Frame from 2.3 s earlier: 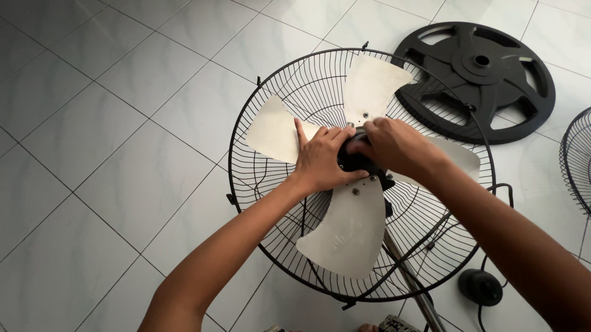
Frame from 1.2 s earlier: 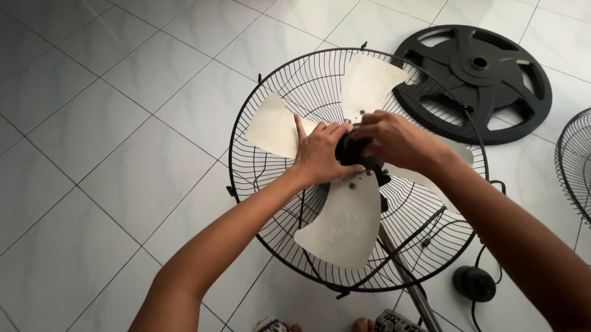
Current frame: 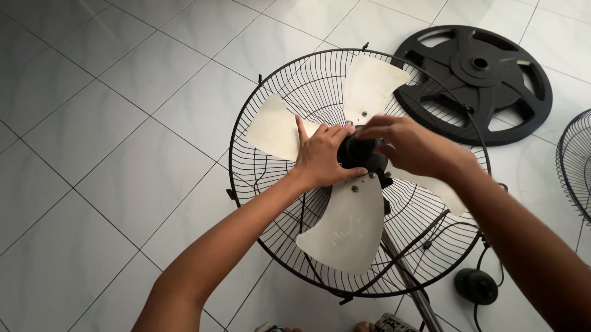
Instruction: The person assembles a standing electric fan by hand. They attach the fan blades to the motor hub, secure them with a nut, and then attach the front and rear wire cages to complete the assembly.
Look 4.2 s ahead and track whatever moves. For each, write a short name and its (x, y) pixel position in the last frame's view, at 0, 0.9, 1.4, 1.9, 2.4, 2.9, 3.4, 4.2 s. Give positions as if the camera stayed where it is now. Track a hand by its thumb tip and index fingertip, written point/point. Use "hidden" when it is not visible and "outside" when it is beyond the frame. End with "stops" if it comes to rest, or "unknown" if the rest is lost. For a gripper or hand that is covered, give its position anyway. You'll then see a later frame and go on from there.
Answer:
black fan blade nut: (361, 146) (364, 147) (375, 122) (403, 126) (377, 128) (362, 146) stops
right hand: (372, 154)/(359, 139) (368, 159)/(368, 119) (383, 134)/(374, 115) (422, 129)/(399, 118) (385, 133)/(375, 118) (371, 147)/(361, 135) (351, 157)/(355, 118) (350, 151)/(376, 139)

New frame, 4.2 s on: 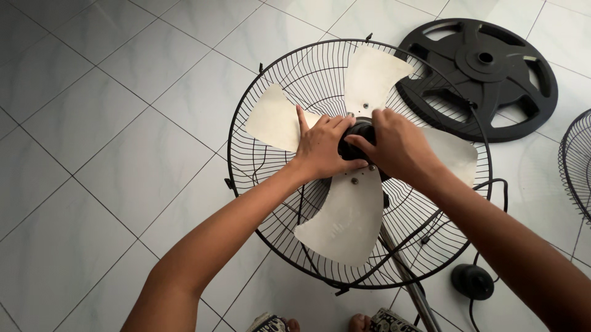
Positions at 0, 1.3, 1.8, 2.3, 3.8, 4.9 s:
right hand: (352, 142)/(379, 130) (359, 159)/(372, 112) (363, 155)/(368, 98) (355, 148)/(373, 109) (373, 151)/(357, 139) (366, 154)/(356, 132)

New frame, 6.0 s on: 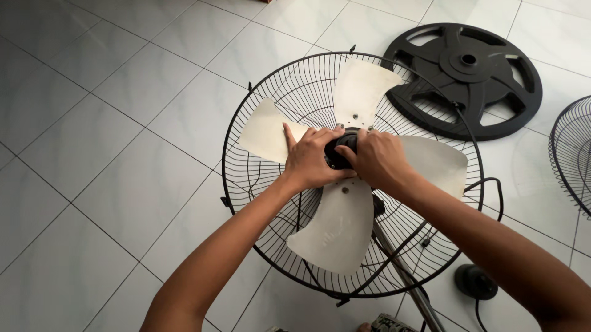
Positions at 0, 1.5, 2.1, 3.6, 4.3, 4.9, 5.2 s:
right hand: (338, 150)/(368, 154) (340, 152)/(355, 140) (335, 147)/(363, 148) (357, 165)/(350, 165) (345, 160)/(358, 153) (337, 157)/(368, 160) (348, 165)/(351, 147)

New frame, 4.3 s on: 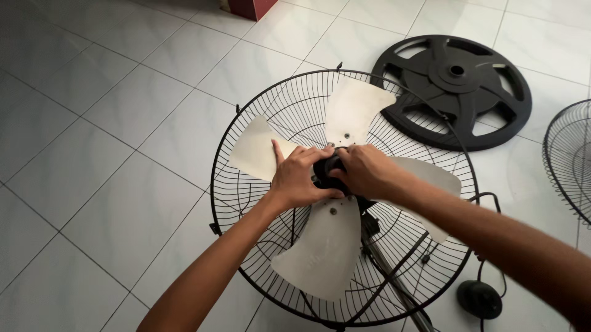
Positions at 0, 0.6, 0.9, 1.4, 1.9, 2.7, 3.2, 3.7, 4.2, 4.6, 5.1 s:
left hand: (341, 200)/(332, 155) (343, 198)/(331, 152) (341, 199)/(332, 154) (347, 193)/(330, 152) (354, 191)/(325, 151) (351, 188)/(328, 153) (345, 191)/(328, 153) (341, 193)/(320, 158) (344, 190)/(329, 157) (333, 187)/(322, 148) (353, 284)/(359, 273)
right hand: (334, 174)/(347, 167) (326, 172)/(357, 173) (337, 180)/(340, 162) (326, 162)/(345, 156) (336, 160)/(348, 164) (340, 162)/(347, 167) (331, 154)/(355, 166) (330, 161)/(343, 167) (328, 156)/(347, 168) (366, 162)/(368, 161) (413, 299)/(420, 294)

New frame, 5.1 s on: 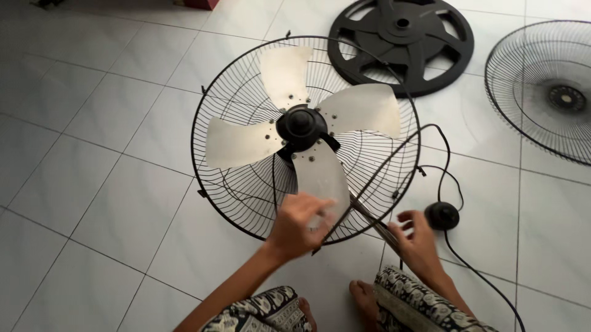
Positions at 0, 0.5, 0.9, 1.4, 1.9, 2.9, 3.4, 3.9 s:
black fan blade nut: (300, 123) (300, 123) (301, 123) (273, 61) outside hidden hidden hidden
standing fan with blades, rear cage and pole: (305, 136) (309, 141) (304, 141) (275, 88) outside hidden hidden hidden
left hand: (330, 216)/(333, 206) (298, 255)/(289, 256) (271, 228)/(259, 209) (240, 203)/(217, 166) outside unknown
right hand: (392, 226)/(399, 222) (378, 245)/(386, 245) (381, 244)/(388, 243) (366, 210)/(376, 212) (249, 8)/(270, 19) unknown

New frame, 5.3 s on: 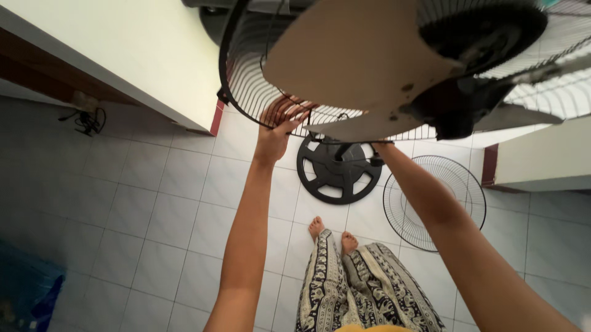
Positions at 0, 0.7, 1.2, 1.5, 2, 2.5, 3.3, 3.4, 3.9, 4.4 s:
black fan blade nut: (454, 122) (425, 126) (429, 120) (438, 136) (440, 156) (448, 151) (422, 164) (420, 160) (411, 164) (422, 199)
standing fan with blades, rear cage and pole: (439, 78) (425, 70) (423, 77) (429, 99) (426, 114) (422, 109) (410, 119) (409, 113) (415, 157) (447, 236)
left hand: (296, 122)/(292, 93) (290, 125)/(286, 106) (274, 146)/(223, 104) (249, 118)/(254, 103) (254, 133)/(258, 118) (247, 146)/(250, 129) (232, 144)/(237, 137) (229, 141)/(234, 136) (204, 183)/(175, 152) (250, 127)/(252, 61)
right hand: (356, 108)/(357, 102) (353, 109)/(352, 100) (359, 120)/(358, 109) (361, 131)/(359, 119) (365, 135)/(357, 123) (352, 129)/(352, 117) (348, 190)/(361, 168) (342, 206)/(341, 193) (454, 199)/(445, 193) unknown

